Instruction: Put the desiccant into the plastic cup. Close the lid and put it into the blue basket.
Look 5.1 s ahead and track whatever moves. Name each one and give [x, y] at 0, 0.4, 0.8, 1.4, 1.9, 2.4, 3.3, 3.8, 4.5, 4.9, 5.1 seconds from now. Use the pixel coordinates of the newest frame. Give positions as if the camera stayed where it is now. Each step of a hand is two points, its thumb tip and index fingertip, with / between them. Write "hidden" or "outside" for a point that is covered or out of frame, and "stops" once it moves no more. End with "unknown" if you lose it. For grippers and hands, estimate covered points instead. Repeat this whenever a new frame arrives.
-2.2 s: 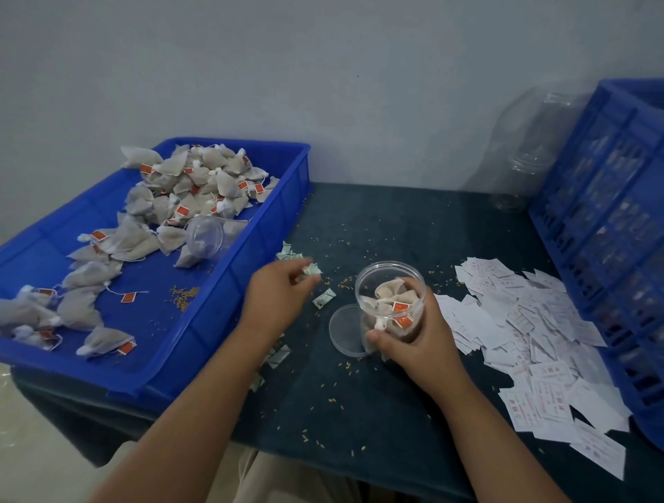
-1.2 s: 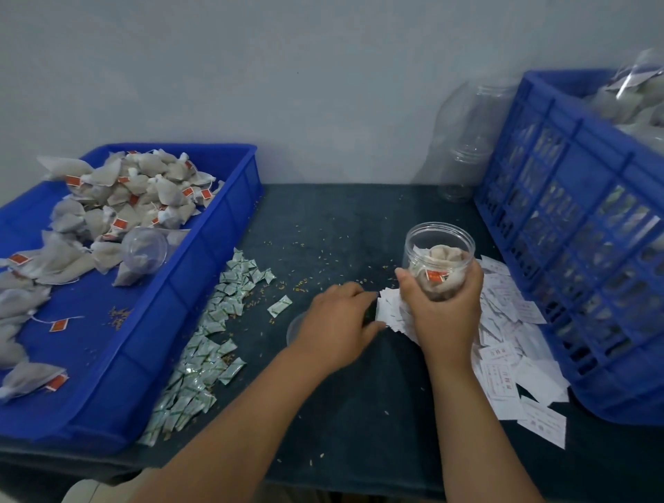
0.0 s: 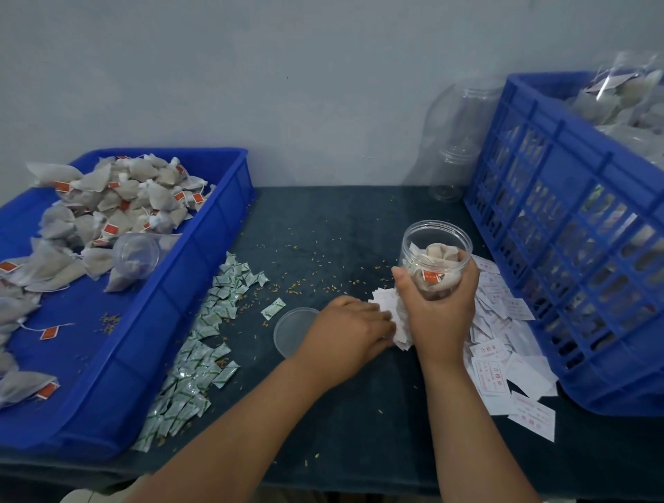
clear plastic cup: [436, 261] [429, 262] [367, 289] [356, 296] [348, 294] [362, 286] [350, 303] [344, 341] [337, 356] [344, 329] [337, 349]
round clear plastic lid: [298, 332] [298, 332] [298, 332] [298, 332] [298, 332] [306, 332] [342, 285] [340, 296] [328, 306] [334, 291] [331, 301]
white paper slip with red print: hidden [361, 313] [353, 252] [349, 301] [341, 301] [354, 290] hidden hidden hidden hidden hidden
white paper slip with red print: hidden hidden hidden [349, 271] [302, 238] [317, 281] stops
left hand: [392, 333]/[387, 334] [347, 306]/[346, 308] [335, 260]/[348, 249] [343, 266]/[335, 240] [285, 222]/[275, 220] [319, 314]/[294, 290] [379, 318]/[369, 272] [383, 322]/[377, 305] [375, 335]/[385, 306] [387, 305]/[365, 278] [368, 335]/[369, 300]
right hand: [395, 267]/[443, 248] [389, 274]/[438, 245] [336, 321]/[370, 263] [326, 326]/[358, 262] [323, 331]/[351, 272] [333, 315]/[368, 260] [328, 334]/[339, 287] [330, 341]/[331, 301] [322, 351]/[318, 307] [324, 340]/[325, 298] [324, 353]/[314, 307]

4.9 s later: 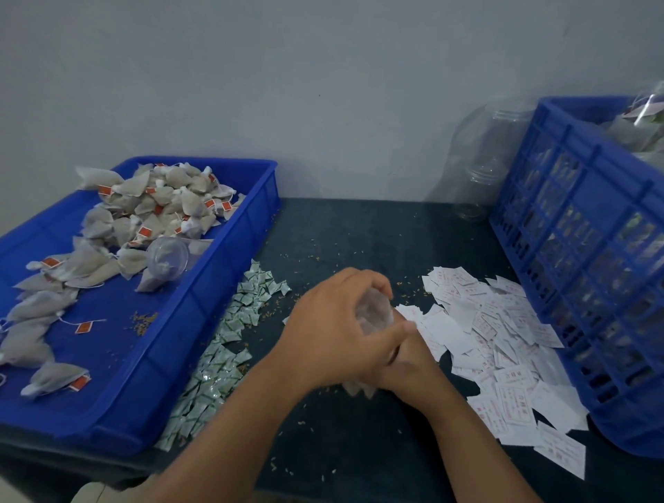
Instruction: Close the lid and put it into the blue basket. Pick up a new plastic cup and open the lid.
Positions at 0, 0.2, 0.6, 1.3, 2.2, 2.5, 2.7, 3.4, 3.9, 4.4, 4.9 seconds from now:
clear plastic cup: [365, 344] [358, 363] [359, 377] [355, 348] [391, 331] outside outside outside outside hidden hidden
round clear plastic lid: [364, 307] [361, 316] [357, 326] [355, 303] [406, 292] outside outside outside hidden hidden hidden
small green desiccant packet: hidden hidden hidden [345, 371] [491, 285] [618, 210] outside [661, 121] [661, 121] hidden hidden
clear plastic cup: [168, 258] [168, 258] [168, 258] [168, 258] [168, 258] [168, 258] [168, 258] [168, 258] [168, 258] [168, 258] [192, 258]
round clear plastic lid: [167, 256] [167, 256] [167, 256] [167, 256] [167, 256] [167, 256] [167, 256] [167, 256] [167, 256] [167, 256] [154, 229]
left hand: [415, 324]/[392, 295] [394, 353]/[396, 317] [384, 326]/[389, 330] [387, 324]/[368, 254] [366, 253]/[396, 263] [541, 263]/[566, 267] [563, 286]/[555, 278] [505, 292]/[505, 288] [429, 298]/[431, 306] [272, 262]/[277, 278] [200, 273]/[187, 234]
right hand: [346, 354]/[349, 312] [348, 368]/[337, 320] [345, 369]/[338, 338] [343, 351]/[340, 311] [377, 349]/[408, 266] outside outside outside outside [356, 314]/[377, 350] [356, 318]/[373, 353]

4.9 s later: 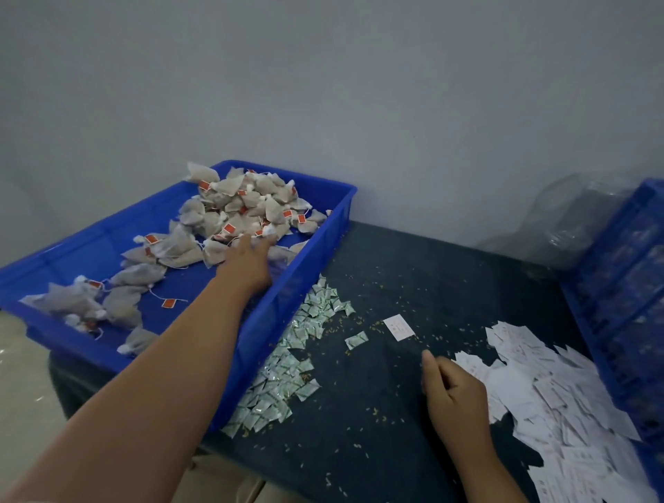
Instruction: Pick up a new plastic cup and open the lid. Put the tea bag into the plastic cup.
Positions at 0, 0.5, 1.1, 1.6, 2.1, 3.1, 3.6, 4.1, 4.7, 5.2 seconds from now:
clear plastic cup: [275, 262] [304, 201] [432, 362] [396, 373] [459, 348] [427, 358] [422, 353] [418, 347] [419, 356] [417, 358]
round clear plastic lid: [256, 232] [261, 197] [407, 325] [352, 348] [377, 320] [367, 365] stops
handful of white tea bags with orange tags: hidden hidden hidden hidden hidden hidden hidden [277, 243] [251, 274] [249, 263]
left hand: [278, 277]/[272, 239] [322, 227]/[291, 172] [444, 340]/[442, 298] [381, 300]/[370, 330] [370, 295]/[379, 293] [271, 251]/[253, 224] unknown
right hand: [424, 356]/[435, 395] [423, 361]/[424, 380] [438, 392]/[411, 352] [388, 424]/[411, 347] [413, 385]/[452, 334] [388, 409]/[425, 340] unknown

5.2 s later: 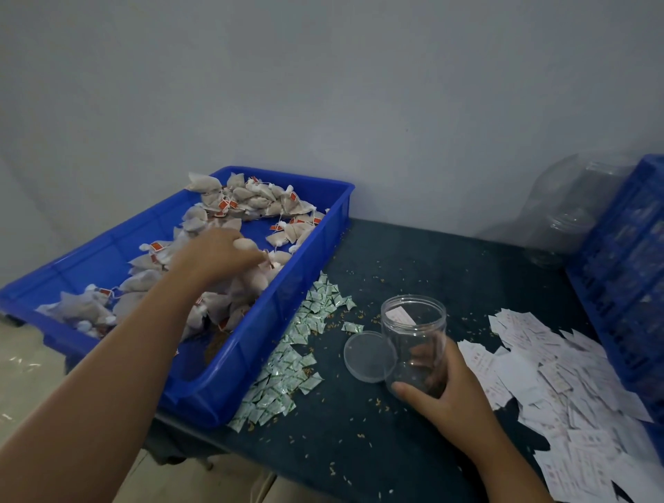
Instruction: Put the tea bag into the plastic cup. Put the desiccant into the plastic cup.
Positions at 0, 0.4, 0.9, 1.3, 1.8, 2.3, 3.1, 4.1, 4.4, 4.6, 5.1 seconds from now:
handful of white tea bags with orange tags: [249, 263] [269, 217] [401, 300] [388, 302] [395, 322] [403, 305] [417, 336] [422, 351] stops
left hand: [267, 253]/[245, 254] [284, 197]/[269, 201] [420, 303]/[406, 291] [401, 302]/[407, 282] [419, 313]/[409, 309] [428, 267]/[412, 267] [428, 313]/[407, 296] [338, 336]/[335, 315] [328, 318]/[334, 307] [333, 317]/[332, 307] [336, 312]/[336, 310]
right hand: [394, 394]/[416, 338] [393, 391]/[416, 340] [389, 396]/[411, 340] [389, 393]/[411, 334] [389, 394]/[411, 331] [392, 392]/[412, 336] [397, 382]/[422, 326] stops

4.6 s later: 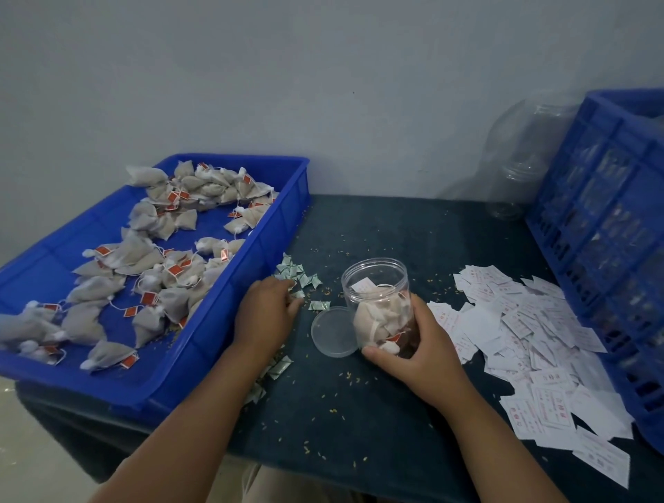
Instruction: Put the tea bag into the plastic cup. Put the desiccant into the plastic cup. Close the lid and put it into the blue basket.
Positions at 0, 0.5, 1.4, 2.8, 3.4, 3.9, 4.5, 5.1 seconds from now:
clear plastic cup: [381, 307] [378, 309] [380, 312] [448, 279] [419, 291] [413, 291] [395, 306] [389, 322]
round clear plastic lid: [335, 331] [335, 331] [335, 331] [335, 331] [335, 331] [335, 331] [337, 273] [379, 288]
handful of white tea bags with orange tags: [382, 319] [380, 320] [382, 321] [447, 291] [419, 304] [416, 308] [399, 323] [393, 335]
small green desiccant packet: hidden hidden [364, 287] [441, 253] [419, 259] [402, 264] [378, 279] hidden
white paper slip with red print: hidden hidden hidden [374, 293] [410, 262] [403, 288] [385, 305] [382, 314]
white paper slip with red print: hidden hidden hidden [413, 309] [425, 317] stops
left hand: [298, 297]/[296, 287] [300, 292]/[300, 290] [383, 297]/[367, 263] [385, 299]/[387, 300] [421, 252]/[414, 262] [364, 293]/[343, 278] [351, 260]/[345, 262] [409, 308]/[404, 268]
right hand: [364, 349]/[383, 300] [365, 353]/[383, 302] [365, 353]/[391, 289] [416, 306]/[462, 264] [393, 326]/[430, 270] [390, 329]/[424, 270] [379, 347]/[403, 285] [364, 358]/[389, 298]

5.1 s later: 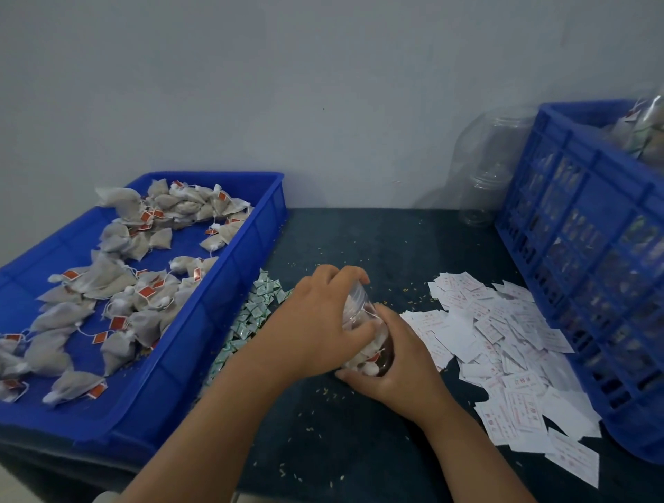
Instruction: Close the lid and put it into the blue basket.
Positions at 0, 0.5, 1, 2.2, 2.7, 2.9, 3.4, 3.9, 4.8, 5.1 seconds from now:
clear plastic cup: [362, 334] [362, 355] [361, 365] [363, 378] [346, 377] [346, 349] [343, 371] [350, 372] [349, 349] [352, 368]
round clear plastic lid: [344, 303] [353, 307] [347, 313] [339, 320] [338, 326] [325, 308] [321, 334] [329, 327] [331, 309] [332, 316]
handful of white tea bags with orange tags: [366, 347] [362, 363] [363, 377] [367, 386] [340, 387] [346, 356] [344, 379] [347, 384] [350, 354] [351, 380]
white paper slip with red print: [354, 327] [352, 335] [347, 355] hidden hidden hidden hidden hidden hidden hidden
left hand: [378, 320]/[372, 280] [372, 296]/[382, 306] [376, 312]/[381, 315] [372, 324]/[383, 324] [375, 318]/[380, 324] [360, 288]/[343, 277] [351, 341]/[362, 308] [352, 322]/[358, 313] [355, 302]/[349, 289] [360, 320]/[367, 303]
right hand: [338, 373]/[362, 310] [362, 369]/[351, 327] [354, 373]/[342, 341] [368, 365]/[328, 351] [339, 388]/[335, 356] [327, 385]/[333, 321] [340, 391]/[331, 339] [341, 391]/[335, 349] [332, 377]/[338, 317] [345, 376]/[339, 348]

